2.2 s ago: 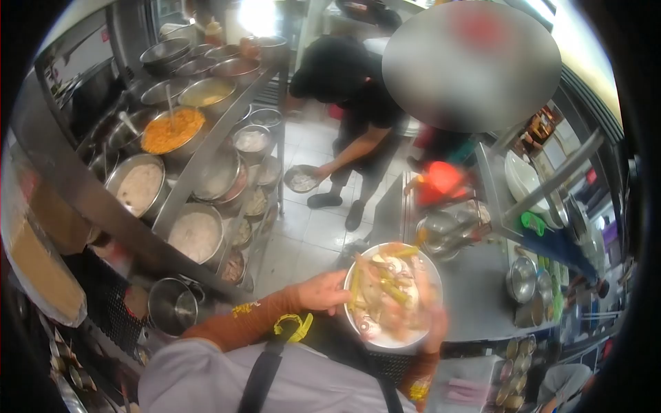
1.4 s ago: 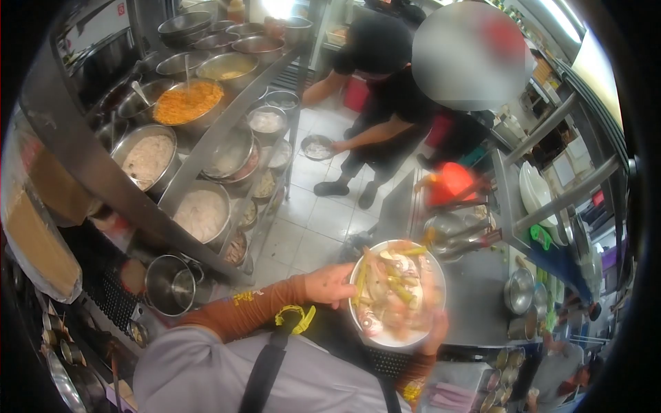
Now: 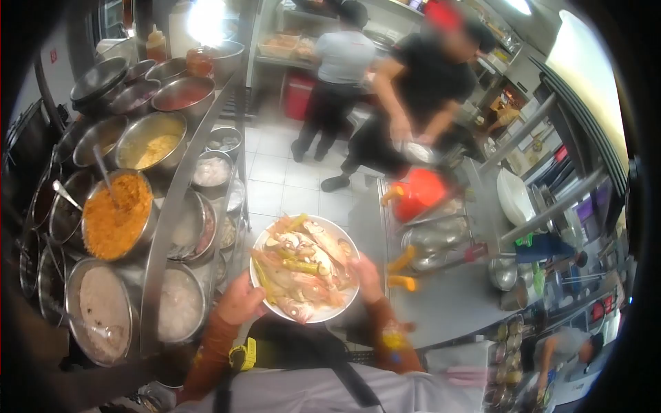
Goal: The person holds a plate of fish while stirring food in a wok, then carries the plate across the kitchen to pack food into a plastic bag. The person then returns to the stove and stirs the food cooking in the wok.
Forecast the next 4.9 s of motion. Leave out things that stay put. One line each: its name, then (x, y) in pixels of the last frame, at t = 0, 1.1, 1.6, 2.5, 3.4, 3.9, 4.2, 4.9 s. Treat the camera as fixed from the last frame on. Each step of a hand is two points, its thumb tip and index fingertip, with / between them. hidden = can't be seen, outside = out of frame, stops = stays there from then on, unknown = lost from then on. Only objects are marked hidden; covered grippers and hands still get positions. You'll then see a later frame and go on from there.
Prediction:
white plate of fish: (305, 268) (380, 113) (425, 153) (437, 120) (433, 93) (446, 101) (454, 103) (453, 100)
left hand: (263, 291)/(268, 269) (361, 106)/(357, 109) (410, 143)/(407, 146) (427, 113)/(427, 114) (424, 84)/(426, 80) (438, 93)/(440, 95) (446, 95)/(447, 98) (448, 95)/(447, 95)
right hand: (354, 260)/(343, 253) (404, 118)/(397, 118) (443, 164)/(438, 162) (452, 128)/(447, 129) (447, 105)/(444, 106) (458, 110)/(455, 112) (464, 111)/(461, 113) (464, 106)/(461, 108)

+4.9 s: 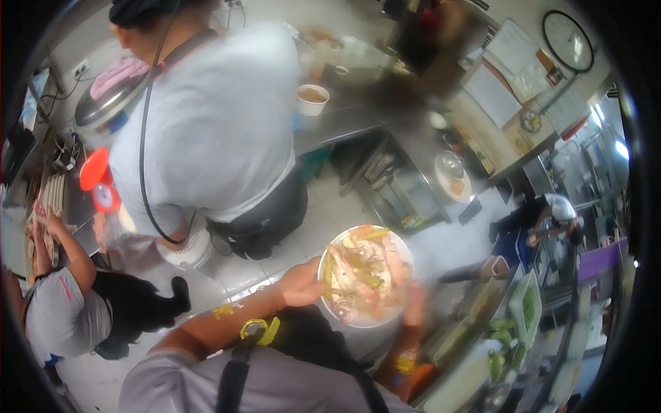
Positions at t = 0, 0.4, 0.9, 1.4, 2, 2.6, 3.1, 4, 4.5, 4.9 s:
white plate of fish: (366, 276) (361, 285) (314, 328) (276, 320) (192, 217) (214, 141) (216, 130) (222, 133) stops
left hand: (329, 286)/(334, 264) (332, 298)/(337, 273) (223, 337)/(236, 317) (176, 350)/(187, 327) (119, 227)/(129, 214) (169, 123)/(176, 121) (179, 108)/(182, 107) (101, 280)/(99, 266) (139, 369)/(137, 364) (101, 387)/(102, 385)
right hand: (415, 281)/(402, 275) (417, 283)/(403, 278) (329, 358)/(323, 345) (287, 350)/(288, 339) (176, 189)/(179, 198) (221, 106)/(220, 115) (236, 96)/(243, 97) (194, 221)/(198, 219) (220, 294)/(222, 294) (185, 342)/(191, 342)

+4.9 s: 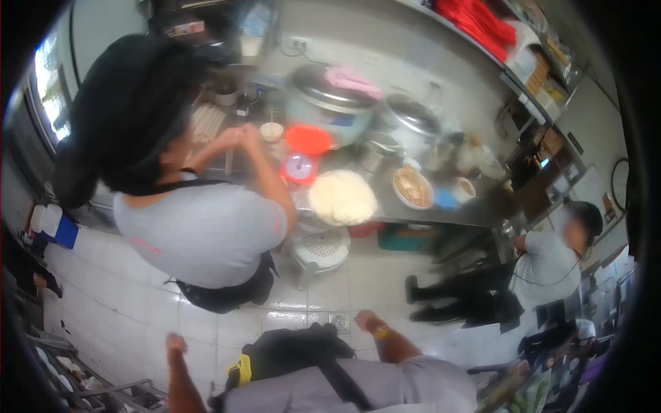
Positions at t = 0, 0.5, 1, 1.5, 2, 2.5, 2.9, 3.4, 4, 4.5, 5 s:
clear plastic bag: hidden hidden hidden (113, 87) (81, 113) (103, 285) outside (356, 370) (452, 316) (455, 284) (441, 259)
left hand: (188, 334)/(186, 332) (92, 206)/(90, 198) (99, 119)/(101, 118) (110, 92)/(112, 92) (75, 139)/(76, 142) (104, 306)/(113, 309) (203, 407)/(221, 400) (317, 319)/(331, 337) (422, 305)/(422, 307) (448, 279)/(444, 281) (405, 257)/(399, 260)
right hand: (358, 320)/(361, 322) (295, 340)/(298, 338) (172, 292)/(176, 296) (161, 296)/(165, 301) (155, 318)/(161, 321) (120, 317)/(123, 307) outside (420, 377)/(425, 377) (469, 325)/(467, 328) (447, 286)/(445, 281) (477, 257)/(475, 257)

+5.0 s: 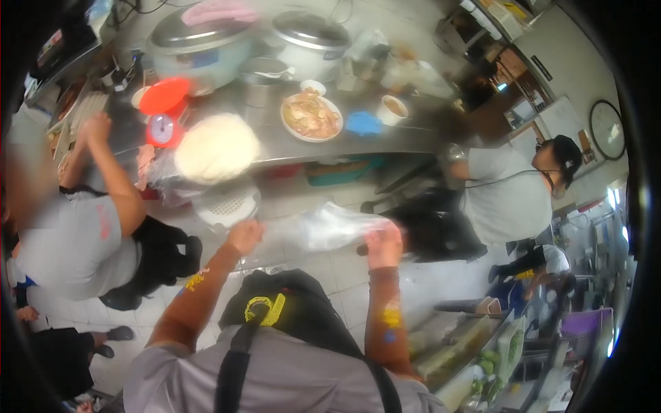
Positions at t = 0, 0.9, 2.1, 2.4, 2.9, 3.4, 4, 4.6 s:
white plate of fish: (311, 117) (311, 117) (337, 117) (362, 127) (354, 136) (335, 110) (333, 111) (365, 108)
clear plastic bag: (322, 229) (342, 165) (347, 106) (342, 115) (362, 96) (369, 83) (349, 86) (367, 86)
left hand: (265, 228)/(259, 233) (323, 172)/(316, 172) (334, 86)/(327, 92) (334, 86)/(329, 89) (372, 82)/(368, 81) (396, 122)/(398, 114) (381, 128)/(384, 121) (384, 121)/(387, 115)
right hand: (390, 223)/(387, 222) (345, 140)/(347, 143) (376, 113)/(372, 113) (399, 125)/(394, 123) (397, 131)/(390, 129) (374, 115)/(370, 113) (360, 121)/(357, 117) (382, 120)/(382, 120)

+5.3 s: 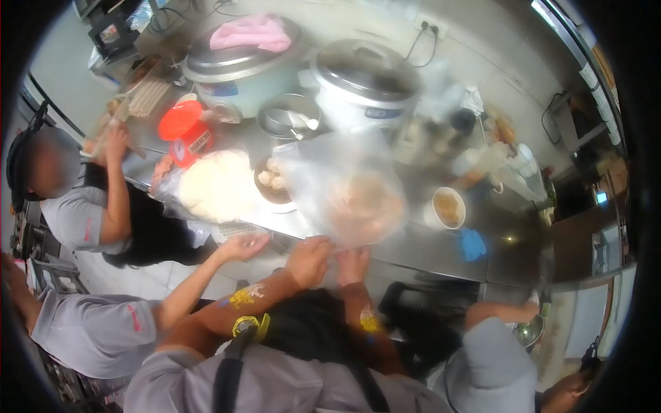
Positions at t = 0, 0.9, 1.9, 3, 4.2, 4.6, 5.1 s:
white plate of fish: (364, 206) (370, 194) stops
clear plastic bag: (346, 191) (362, 205) (322, 207) (310, 234) (336, 229) (331, 240) (320, 202)
left hand: (326, 262)/(336, 250) (352, 237)/(356, 240) (305, 238)/(297, 219) (329, 267)/(328, 272) (356, 270)/(353, 270) (352, 269)/(355, 269) (340, 264)/(345, 260)
right hand: (354, 246)/(362, 242) (362, 279)/(358, 279) (337, 279)/(336, 275) (348, 294)/(349, 288) (343, 290)/(338, 290) (354, 286)/(352, 282) (353, 257)/(349, 252)

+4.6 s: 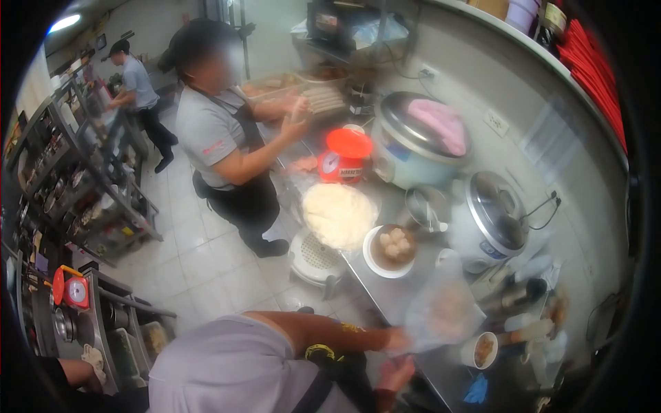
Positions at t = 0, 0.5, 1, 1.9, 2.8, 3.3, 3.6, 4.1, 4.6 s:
clear plastic bag: (441, 312) (440, 287) (462, 306) (462, 295) (462, 285) stops
left hand: (412, 344)/(412, 346) (405, 336)/(407, 336) (415, 333)/(421, 330) (420, 323)/(418, 327) (417, 309)/(412, 306) (409, 288)/(409, 285) (408, 286)/(410, 283) (246, 324)/(247, 318) (159, 290)/(163, 290)
right hand: (408, 355)/(405, 353) (415, 337)/(414, 332) (409, 348)/(409, 346) (420, 329)/(422, 323) (422, 326)/(422, 323) (435, 339)/(434, 339) (428, 328)/(429, 330) (449, 326)/(445, 328) (235, 326)/(237, 329)

